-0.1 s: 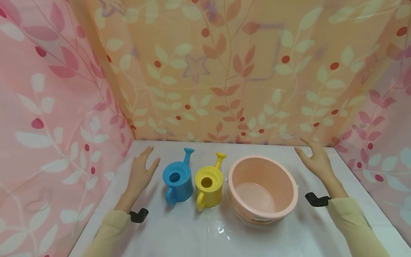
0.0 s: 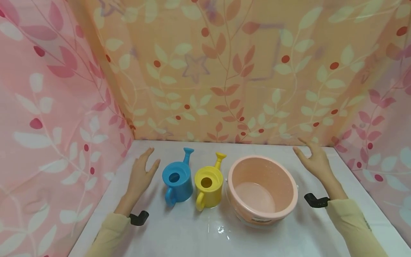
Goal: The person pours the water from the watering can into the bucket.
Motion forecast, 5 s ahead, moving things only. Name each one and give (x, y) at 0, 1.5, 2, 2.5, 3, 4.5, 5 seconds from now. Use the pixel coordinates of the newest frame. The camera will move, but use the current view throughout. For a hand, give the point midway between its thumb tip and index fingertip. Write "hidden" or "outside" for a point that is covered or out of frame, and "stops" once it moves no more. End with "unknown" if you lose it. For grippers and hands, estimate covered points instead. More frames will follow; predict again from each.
left hand: (154, 156) (188, 183) (193, 189) (197, 195) (202, 198) (199, 193) (195, 193)
right hand: (298, 144) (272, 157) (269, 159) (268, 160) (269, 160) stops

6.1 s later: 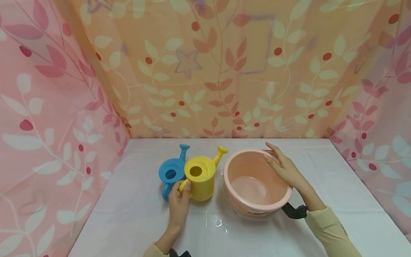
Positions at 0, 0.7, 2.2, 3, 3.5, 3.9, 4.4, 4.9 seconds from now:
yellow watering can: (200, 178) (196, 179) (196, 188) (197, 183) (197, 182) (197, 182) (197, 180) (198, 178)
left hand: (188, 185) (181, 185) (175, 188) (176, 181) (177, 178) (178, 177) (178, 175) (180, 173)

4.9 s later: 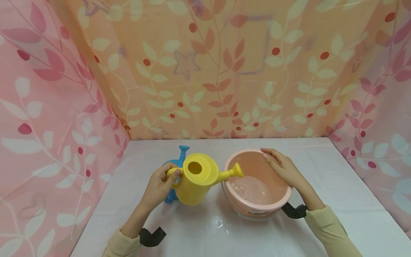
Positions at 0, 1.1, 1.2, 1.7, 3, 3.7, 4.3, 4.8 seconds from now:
yellow watering can: (198, 179) (202, 177) (202, 177) (204, 175) (204, 173) stops
left hand: (179, 174) (185, 170) (186, 170) (188, 168) (190, 166) stops

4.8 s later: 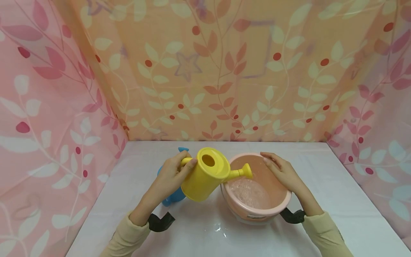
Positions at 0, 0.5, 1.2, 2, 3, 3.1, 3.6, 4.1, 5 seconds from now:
left hand: (193, 166) (193, 166) (194, 166) (196, 165) (197, 165) (197, 165) (197, 164) (197, 164) (198, 160)

